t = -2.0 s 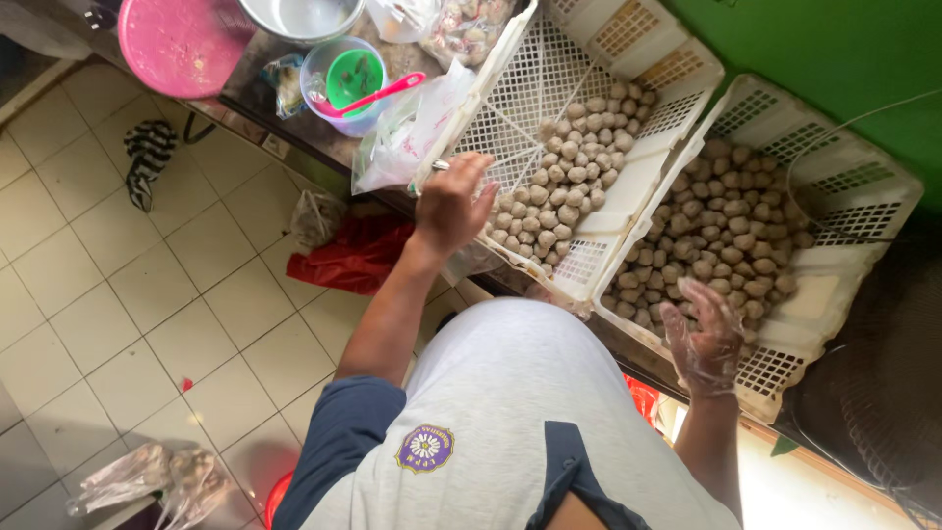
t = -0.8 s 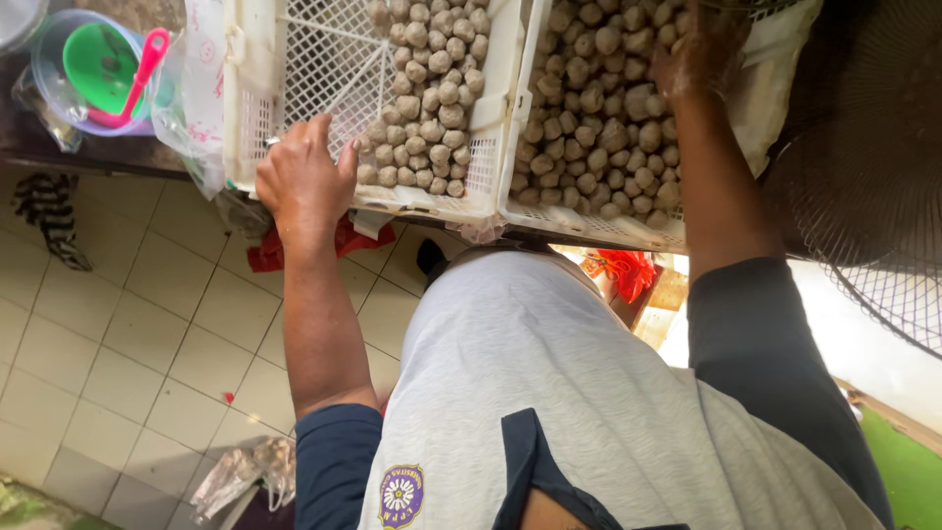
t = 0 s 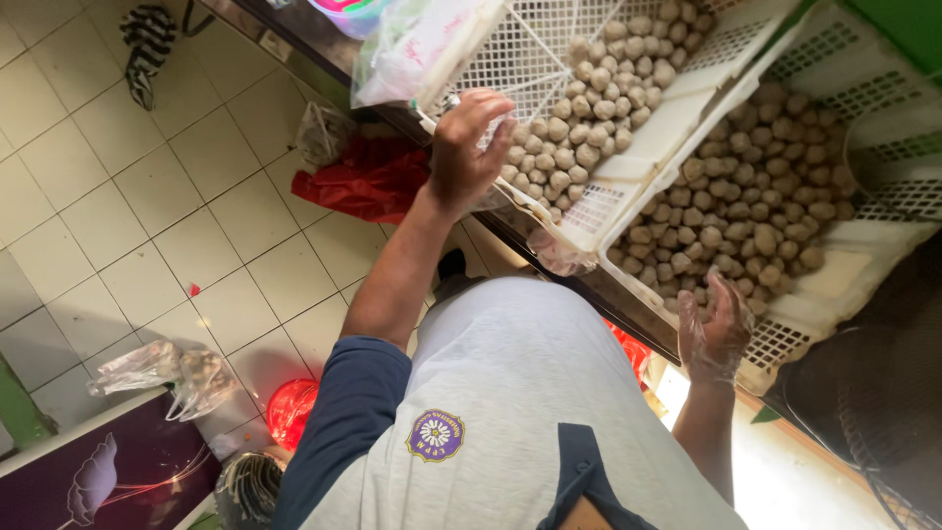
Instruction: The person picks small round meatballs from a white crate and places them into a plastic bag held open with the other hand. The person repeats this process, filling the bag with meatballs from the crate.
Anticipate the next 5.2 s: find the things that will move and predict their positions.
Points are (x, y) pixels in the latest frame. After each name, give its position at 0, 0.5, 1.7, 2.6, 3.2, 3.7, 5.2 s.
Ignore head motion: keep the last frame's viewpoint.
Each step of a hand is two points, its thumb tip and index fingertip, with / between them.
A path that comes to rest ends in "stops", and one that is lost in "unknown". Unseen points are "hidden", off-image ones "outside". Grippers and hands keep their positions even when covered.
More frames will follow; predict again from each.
clear plastic bag with red print: (467, 193) (467, 193) (467, 193) (467, 196) (468, 197) (490, 232) (549, 116)
left hand: (510, 118)/(510, 110) (448, 23)/outside (395, 70)/(390, 75) (503, 196)/(486, 175) (462, 218)/(462, 215) (506, 278)/(507, 273) (610, 151)/(600, 161)
right hand: (685, 289)/(714, 275) (707, 280)/(736, 281) (710, 290)/(723, 290) (700, 299)/(709, 299) (708, 296)/(713, 298) (511, 289)/(529, 251) (619, 160)/(625, 144)

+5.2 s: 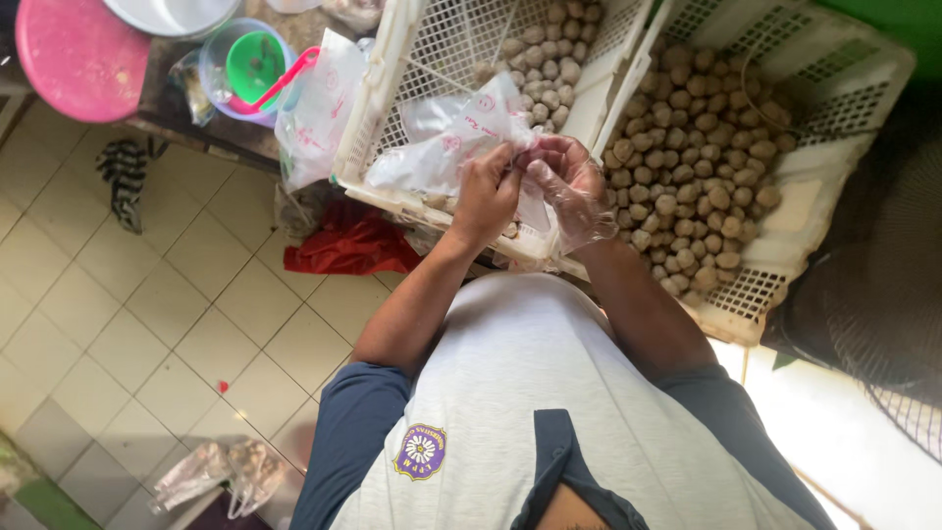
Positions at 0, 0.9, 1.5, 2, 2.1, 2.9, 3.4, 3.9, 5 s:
clear plastic bag with red print: (456, 144) (542, 180) (513, 177) (454, 118) (452, 120) (442, 130) (481, 155) (514, 139) (506, 124)
left hand: (524, 158)/(519, 169) (500, 155)/(522, 110) (482, 179)/(468, 132) (464, 157)/(455, 126) (467, 161)/(458, 127) (476, 226)/(488, 176) (427, 182)/(434, 156) (461, 188)/(446, 130) (460, 189)/(451, 127)
right hand: (538, 163)/(540, 145) (615, 179)/(613, 181) (670, 170)/(685, 156) (640, 164)/(648, 157) (639, 148)/(639, 143) (458, 144)/(443, 146) (533, 126)/(540, 122) (541, 194)/(528, 187) (490, 174)/(488, 148)

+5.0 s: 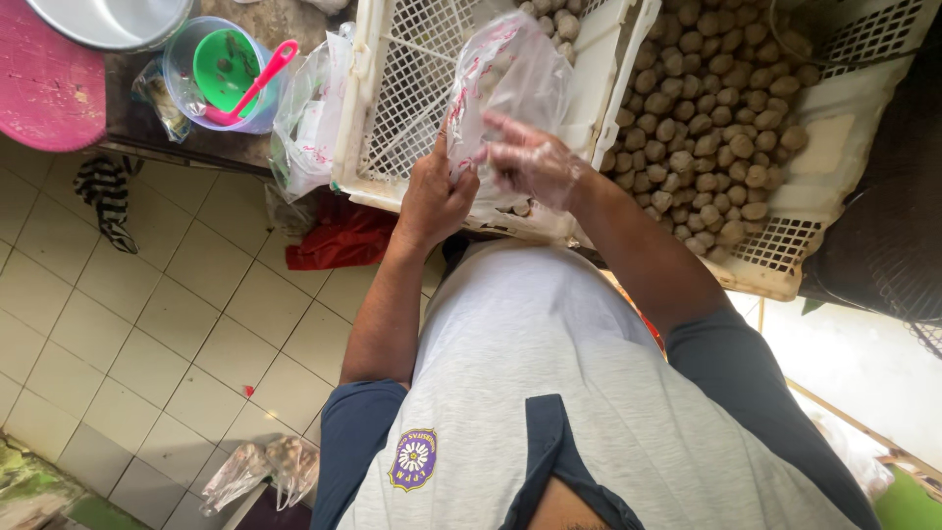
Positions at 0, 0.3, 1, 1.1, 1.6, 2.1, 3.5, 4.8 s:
clear plastic bag with red print: (509, 91) (520, 106) (510, 109) (517, 107) (518, 102) (517, 109) (513, 116) (506, 113)
right hand: (498, 149)/(491, 120) (588, 97)/(586, 84) (649, 152)/(659, 132) (659, 146)/(663, 130) (611, 112)/(613, 74) (644, 113)/(659, 85) (659, 163)/(670, 140) (654, 106)/(661, 67)

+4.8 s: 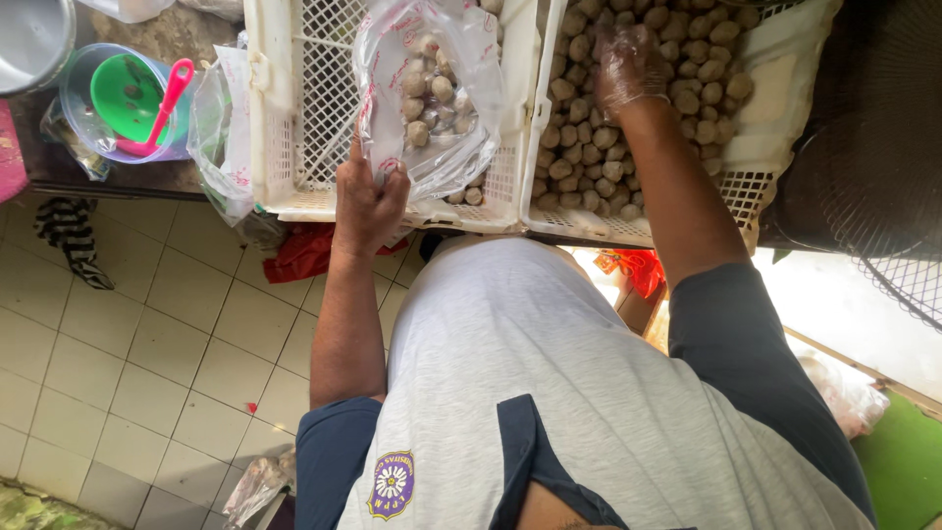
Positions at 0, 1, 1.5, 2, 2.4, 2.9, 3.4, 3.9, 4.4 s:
right hand: (594, 66)/(596, 24) (568, 54)/(567, 22) (529, 116)/(501, 92) (584, 3)/outside (579, 65)/(581, 50) (539, 64)/(531, 45) (584, 56)/(582, 44) (525, 99)/(521, 89) (586, 124)/(587, 106)

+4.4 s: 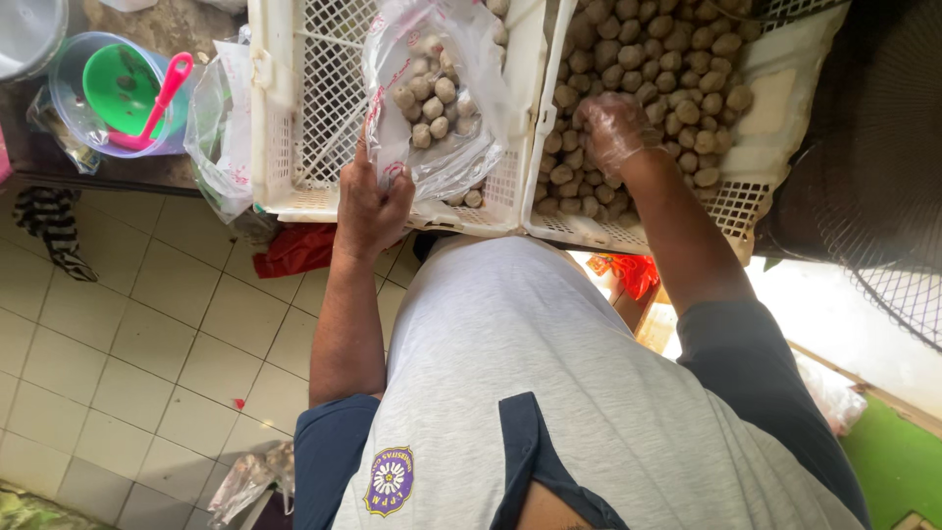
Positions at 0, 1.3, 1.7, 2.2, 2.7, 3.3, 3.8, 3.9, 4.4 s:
clear plastic bag with red print: (436, 100) (435, 92) (434, 102) (433, 100) (430, 97) (432, 94) (435, 86) (433, 89) (443, 82)
small round meatball: hidden hidden hidden hidden hidden hidden (550, 111) (481, 124) hidden
left hand: (399, 173)/(370, 110) (405, 167)/(375, 104) (401, 172)/(376, 109) (401, 166)/(366, 105) (403, 168)/(373, 107) (396, 167)/(361, 103) (402, 162)/(373, 100) (405, 164)/(375, 100) (412, 158)/(388, 94)
right hand: (586, 131)/(588, 114) (567, 125)/(561, 121) (533, 84)/(527, 62) (571, 14)/outside (477, 164)/(456, 129) (605, 68)/(608, 39) (528, 140)/(518, 103) (498, 154)/(481, 101) outside

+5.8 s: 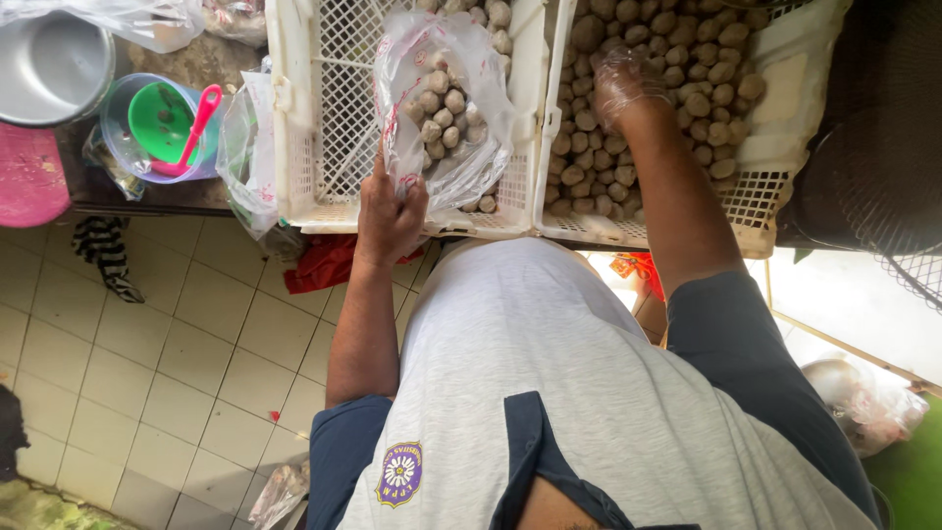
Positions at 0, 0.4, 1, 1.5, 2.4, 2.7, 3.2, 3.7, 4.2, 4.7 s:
right hand: (595, 82)/(598, 69) (549, 143)/(539, 126) (639, 66)/(646, 38) (608, 101)/(631, 54) (531, 95)/(521, 70) (603, 42)/(607, 25) (565, 63)/(578, 36) (593, 61)/(591, 65) (594, 60)/(594, 28) (715, 89)/(715, 77)

